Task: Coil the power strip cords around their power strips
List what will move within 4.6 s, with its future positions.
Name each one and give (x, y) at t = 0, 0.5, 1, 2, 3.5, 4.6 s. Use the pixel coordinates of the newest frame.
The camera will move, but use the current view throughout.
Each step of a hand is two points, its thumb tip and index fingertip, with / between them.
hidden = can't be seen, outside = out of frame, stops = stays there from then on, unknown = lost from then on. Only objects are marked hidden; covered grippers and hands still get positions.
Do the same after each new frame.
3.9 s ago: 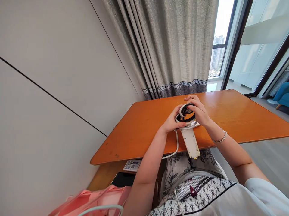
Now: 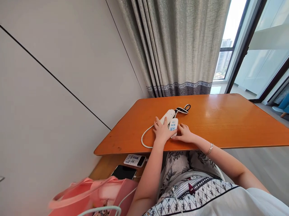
cream power strip with black cord: (167, 118) (168, 117) (145, 113) (136, 117) stops
white power strip with blue sockets and white cord: (173, 126) (171, 124) (148, 118) (138, 123) stops
left hand: (178, 130)/(165, 118) (169, 129)/(164, 118) (147, 122)/(140, 115) (181, 122)/(181, 120) stops
right hand: (172, 140)/(176, 125) (184, 141)/(184, 129) (185, 141)/(184, 133) (184, 143)/(183, 136) (184, 143)/(183, 137) unknown

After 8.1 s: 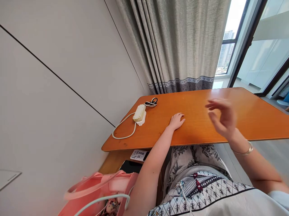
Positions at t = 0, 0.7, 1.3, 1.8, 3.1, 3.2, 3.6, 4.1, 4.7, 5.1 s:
cream power strip with black cord: (139, 113) (139, 113) (139, 111) (143, 111) (177, 111) (176, 112) (173, 119) (174, 121) (168, 125) (167, 125)
white power strip with blue sockets and white cord: (142, 119) (142, 119) (142, 119) (145, 118) hidden hidden (171, 115) (171, 113) (167, 114) (166, 116)
left hand: (184, 119)/(184, 116) (168, 112)/(167, 106) (146, 117)/(137, 111) (148, 118)/(141, 111) (174, 118)/(177, 106) (181, 116)/(182, 105) (194, 114)/(195, 113) (193, 117)/(193, 115) (189, 115)/(186, 105) (185, 115)/(186, 107)
right hand: (206, 115)/(204, 106) (189, 133)/(189, 125) (189, 133)/(189, 125) (189, 132)/(189, 125) (200, 105)/(195, 108) (198, 106)/(194, 108) (195, 111)/(195, 108) (194, 113)/(197, 112) (194, 112)/(193, 112) (195, 112)/(196, 109)

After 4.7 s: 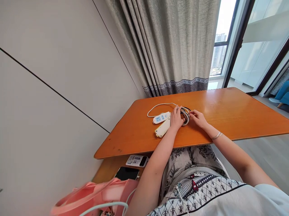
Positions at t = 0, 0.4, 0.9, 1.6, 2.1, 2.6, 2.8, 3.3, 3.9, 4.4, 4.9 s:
cream power strip with black cord: (163, 128) (162, 128) (161, 128) (160, 130) (159, 130) (158, 130) (158, 131) (156, 128) (179, 117) (181, 121) (180, 117)
left hand: (184, 117)/(181, 107) (180, 117)/(181, 109) (180, 113)/(179, 107) (182, 116)/(182, 111) (179, 114)/(179, 115) (178, 114)/(180, 114) (177, 112)/(179, 114) (167, 104)/(170, 105) (176, 91)/(176, 95) (172, 96)/(172, 96) (174, 97)/(173, 98)
right hand: (189, 114)/(188, 114) (190, 113)/(191, 111) (194, 111)/(195, 106) (215, 101)/(216, 99) (200, 107)/(198, 106) (195, 115)/(192, 114) (206, 108)/(202, 106) (218, 104)/(219, 100) (187, 104)/(186, 106) (188, 128)/(183, 115) (190, 120)/(193, 121)

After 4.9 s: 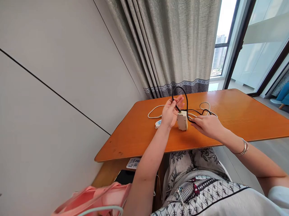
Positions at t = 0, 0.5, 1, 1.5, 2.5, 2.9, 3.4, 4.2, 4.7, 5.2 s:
cream power strip with black cord: (182, 121) (189, 132) (189, 136) (184, 141) (189, 139) (184, 139) (178, 131) (179, 135) (181, 139) (178, 143)
left hand: (176, 99)/(175, 101) (187, 105)/(184, 107) (187, 104)/(188, 112) (186, 104)/(184, 115) (176, 102)/(176, 118) (156, 102)/(167, 114) (157, 104)/(165, 116) (182, 108)/(180, 118) (181, 108)/(180, 119) (187, 111)/(188, 124)
right hand: (192, 123)/(195, 124) (186, 114)/(185, 116) (186, 101)/(189, 98) (190, 99)/(194, 105) (194, 100)/(194, 110) (192, 114)/(189, 118) (190, 124)/(183, 117) (190, 114)/(185, 103) (190, 104)/(184, 102) (190, 116)/(198, 114)

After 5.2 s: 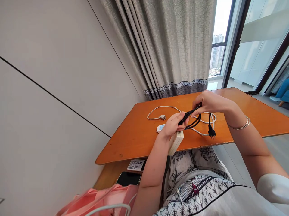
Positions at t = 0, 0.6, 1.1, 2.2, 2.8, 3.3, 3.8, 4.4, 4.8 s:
cream power strip with black cord: (176, 143) (187, 145) (183, 135) (189, 144) (187, 143) (184, 149) (183, 151) (184, 147) (192, 145)
left hand: (185, 110)/(186, 123) (168, 102)/(170, 116) (163, 102)/(171, 114) (184, 125)/(190, 131) (180, 118)/(184, 126) (169, 105)/(173, 115) (171, 108)/(174, 114) (170, 108)/(182, 105) (181, 114)/(182, 105)
right hand: (188, 115)/(195, 113) (190, 104)/(180, 111) (187, 129)/(184, 121) (184, 127)/(188, 128) (185, 124)/(190, 121) (188, 107)/(184, 106) (188, 108)/(187, 109) (192, 104)/(195, 110) (193, 105)/(197, 110)

